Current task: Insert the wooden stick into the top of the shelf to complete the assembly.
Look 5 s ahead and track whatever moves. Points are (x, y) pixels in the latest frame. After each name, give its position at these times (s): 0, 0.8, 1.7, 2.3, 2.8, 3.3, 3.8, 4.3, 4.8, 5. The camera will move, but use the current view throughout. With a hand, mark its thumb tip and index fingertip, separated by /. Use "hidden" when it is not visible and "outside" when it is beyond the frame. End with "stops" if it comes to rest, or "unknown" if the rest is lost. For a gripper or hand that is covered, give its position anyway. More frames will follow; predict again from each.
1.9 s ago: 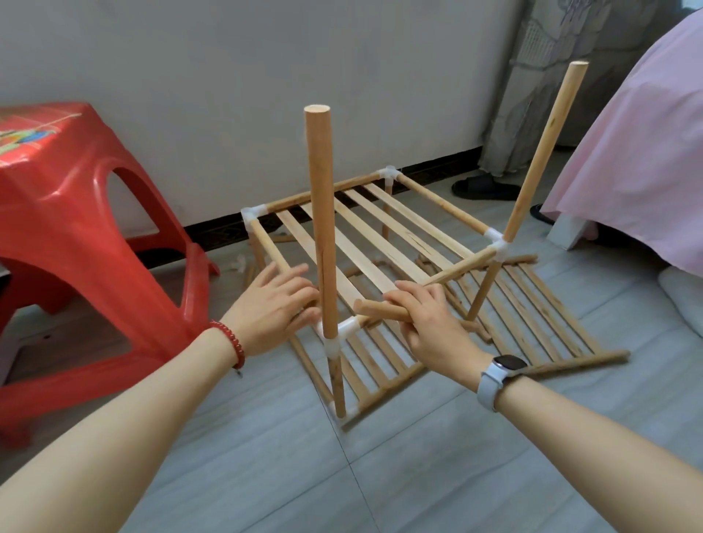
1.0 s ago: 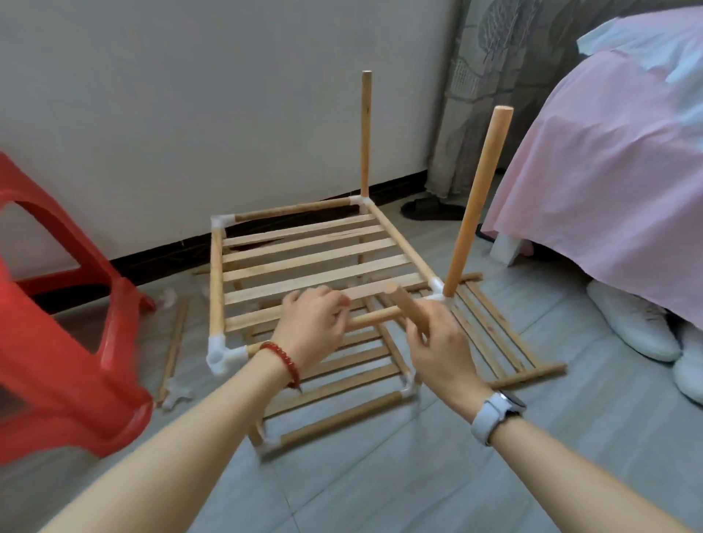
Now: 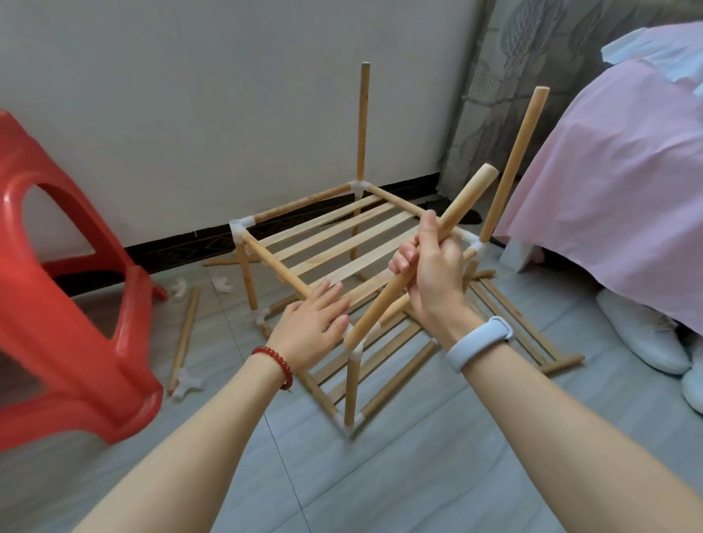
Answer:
wooden slatted shelf frame: (351, 269) (349, 267) (363, 268) (392, 292) (392, 292) (392, 292) (392, 292) (392, 292) (392, 292) (392, 313)
round wooden stick: (421, 255) (386, 235) (368, 238) (373, 219) stops
round wooden stick: (227, 262) (227, 262) (227, 262) (227, 262) (227, 262) (227, 262) (248, 271) (201, 200) (221, 133) (225, 138)
left hand: (346, 311)/(352, 289) (338, 312)/(345, 300) (315, 321)/(320, 290) (140, 249)/(159, 235) (110, 233)/(124, 224) (183, 274)/(185, 265) (189, 293)/(196, 277) (179, 231)/(181, 215) (216, 223)/(221, 207) (228, 230)/(232, 215)
right hand: (426, 211)/(414, 234) (358, 209)/(368, 249) (346, 315)/(348, 318) (180, 280)/(203, 295) (177, 221)/(181, 226) (221, 254)/(226, 251) (225, 269)/(227, 269) (200, 196)/(201, 193) (228, 118)/(231, 117) (233, 127)/(234, 125)

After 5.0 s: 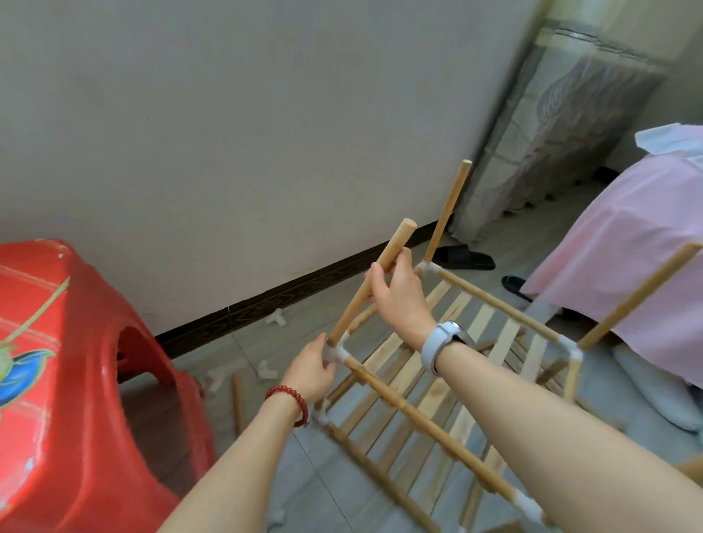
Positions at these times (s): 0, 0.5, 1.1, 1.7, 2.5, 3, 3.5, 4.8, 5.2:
wooden slatted shelf frame: (445, 385) (446, 380) (453, 383) (491, 397) stops
round wooden stick: (371, 281) (340, 283) (341, 294) (423, 340) stops
white plastic corner connector: (216, 379) (216, 379) (216, 379) (216, 379) (229, 366) (240, 354) (307, 334) (378, 209) (399, 219)
white plastic corner connector: (266, 371) (266, 371) (266, 371) (266, 371) (271, 386) (276, 399) (409, 349) (457, 226) (472, 234)
left hand: (336, 358)/(327, 329) (331, 343)/(343, 331) (336, 370)/(337, 342) (240, 413)/(232, 379) (229, 383)/(228, 387) (243, 355)/(244, 350) (320, 307)/(324, 322) (396, 210)/(384, 184) (415, 224)/(411, 201)
right hand: (373, 263)/(377, 263) (334, 278)/(335, 272) (343, 282)/(342, 276) (278, 388)/(270, 372) (278, 393)/(269, 391) (273, 402)/(274, 391) (400, 339)/(389, 324) (459, 218)/(437, 206) (466, 238)/(448, 212)

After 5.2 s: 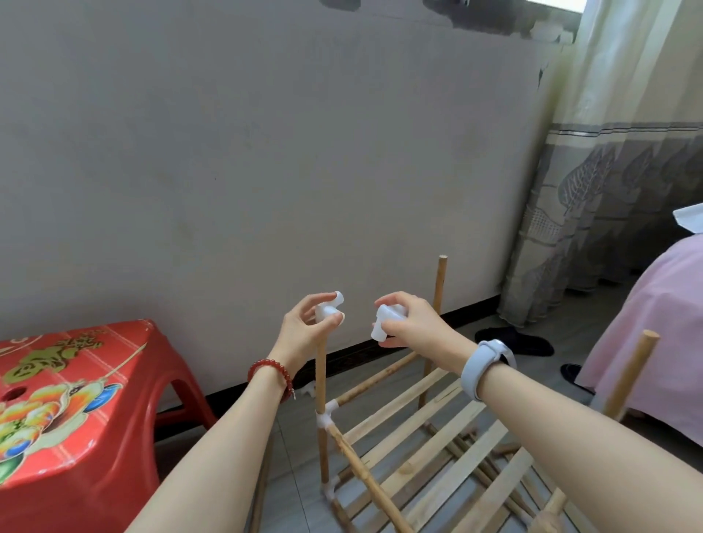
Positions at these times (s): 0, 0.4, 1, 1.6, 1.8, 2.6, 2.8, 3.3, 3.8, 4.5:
round wooden stick: (546, 522) (546, 522) (546, 522) (546, 522) outside outside outside outside outside outside
white plastic corner connector: (387, 321) (456, 348) (529, 415) (565, 442) (555, 482) (563, 488) (568, 498) (579, 496) (563, 486) (557, 498)
left hand: (343, 313)/(341, 297) (347, 309)/(343, 290) (320, 304)/(320, 287) (418, 439)/(414, 400) outside/(563, 532) outside outside outside outside outside
right hand: (381, 324)/(371, 304) (460, 325)/(446, 334) (523, 383)/(501, 381) (578, 395)/(531, 390) (569, 451)/(530, 415) (554, 482)/(531, 426) (524, 484)/(509, 438) (578, 523)/(548, 451) (544, 497)/(568, 475) (533, 497)/(545, 495)

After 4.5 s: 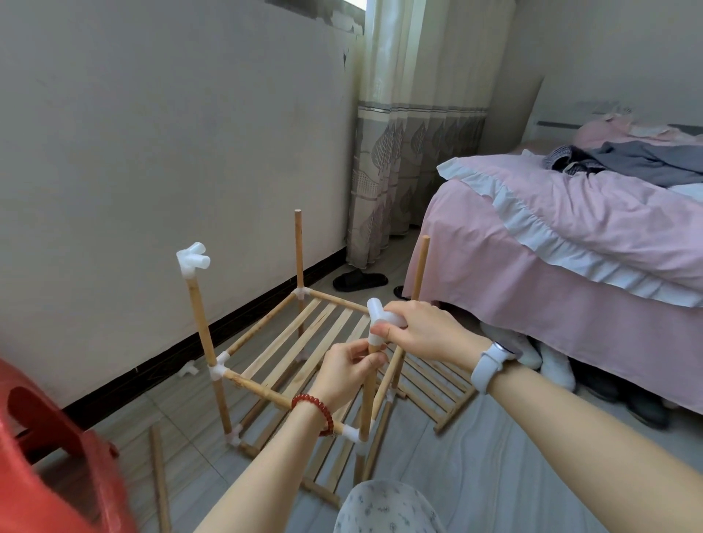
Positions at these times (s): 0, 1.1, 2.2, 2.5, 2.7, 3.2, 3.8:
round wooden stick: (369, 390) (202, 407) stops
white plastic corner connector: (381, 319) (374, 311) (180, 337) stops
white plastic corner connector: hidden hidden hidden hidden outside outside (278, 421)
left hand: (384, 354)/(390, 346) (336, 371)/(330, 346) (258, 378)/(252, 357) (176, 496)/(169, 482) outside/(185, 529) outside (257, 377)/(266, 369)
right hand: (369, 320)/(376, 322) (354, 306)/(372, 287) (274, 328)/(260, 308) (253, 439)/(246, 437) (236, 487)/(227, 480) outside (290, 418)/(279, 425)

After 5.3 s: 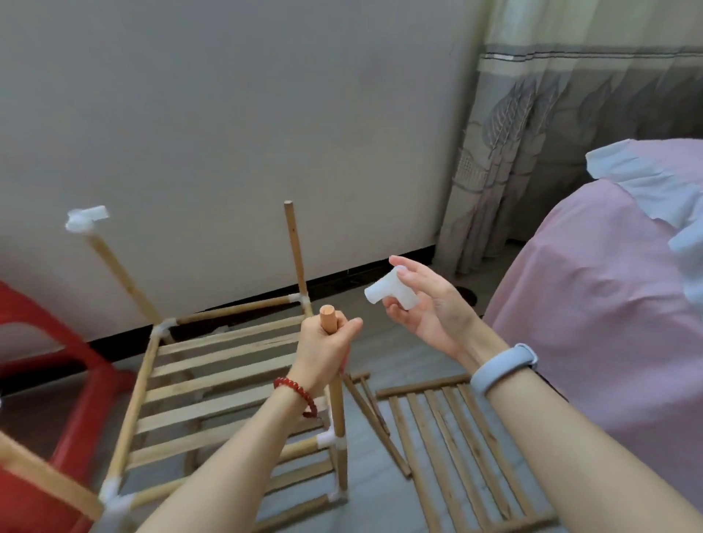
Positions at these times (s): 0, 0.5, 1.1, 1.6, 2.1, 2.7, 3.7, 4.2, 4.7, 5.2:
wooden slatted shelf frame: (225, 390) (225, 390) (225, 390) (225, 390) (225, 390) (225, 390) (281, 354) (312, 339) stops
white plastic corner connector: (392, 288) (297, 297) (300, 312) (296, 315) (313, 318) (307, 306) (397, 257) stops
left hand: (357, 319)/(345, 343) (314, 329)/(301, 352) (304, 361)/(309, 360) (305, 371)/(308, 374) (313, 378)/(311, 383) (298, 376)/(307, 356) (235, 414)/(245, 389) (276, 405)/(278, 369) (97, 411)/(111, 400) (152, 393)/(160, 382)
right hand: (393, 270)/(385, 261) (286, 276)/(285, 286) (270, 301)/(259, 294) (242, 313)/(286, 311) (274, 304)/(296, 315) (279, 288)/(289, 317) (311, 416)/(277, 393) (335, 392)/(313, 369) (137, 426)/(127, 432) (194, 402)/(206, 384)

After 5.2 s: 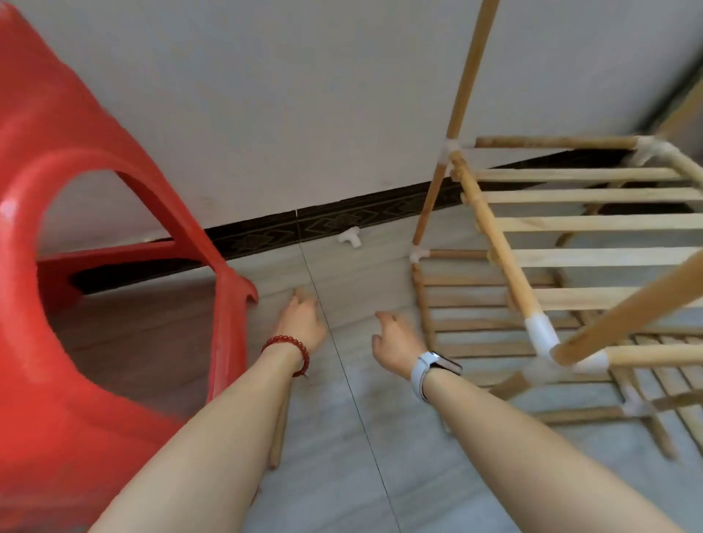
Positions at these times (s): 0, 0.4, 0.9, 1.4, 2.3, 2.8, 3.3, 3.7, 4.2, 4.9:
wooden slatted shelf frame: (571, 253) (571, 253) (571, 253) (571, 253) (571, 253) (553, 252) (508, 275) (449, 265) (451, 266) (484, 277)
round wooden stick: (632, 311) (632, 311) (632, 311) (632, 311) (632, 311) outside (515, 130) (316, 59) (276, 67) (405, 109)
round wooden stick: (472, 68) (472, 68) (472, 68) (472, 68) (472, 68) (470, 34) outside (500, 29) (509, 15) (607, 52)
white plastic corner connector: (350, 236) (350, 236) (359, 259) (329, 310) outside outside outside (628, 316) (546, 312) (614, 342)
left hand: (313, 316)/(315, 299) (337, 272)/(340, 245) (356, 259)/(359, 251) (341, 304)/(316, 286) outside outside outside (634, 229)/(599, 370) (524, 286)/(525, 430) (552, 337)/(455, 321)
right hand: (375, 333)/(377, 308) (361, 355)/(368, 299) (362, 357)/(367, 299) (361, 364)/(361, 342) outside outside outside (653, 330)/(631, 291) (551, 329)/(544, 300) (630, 351)/(607, 322)

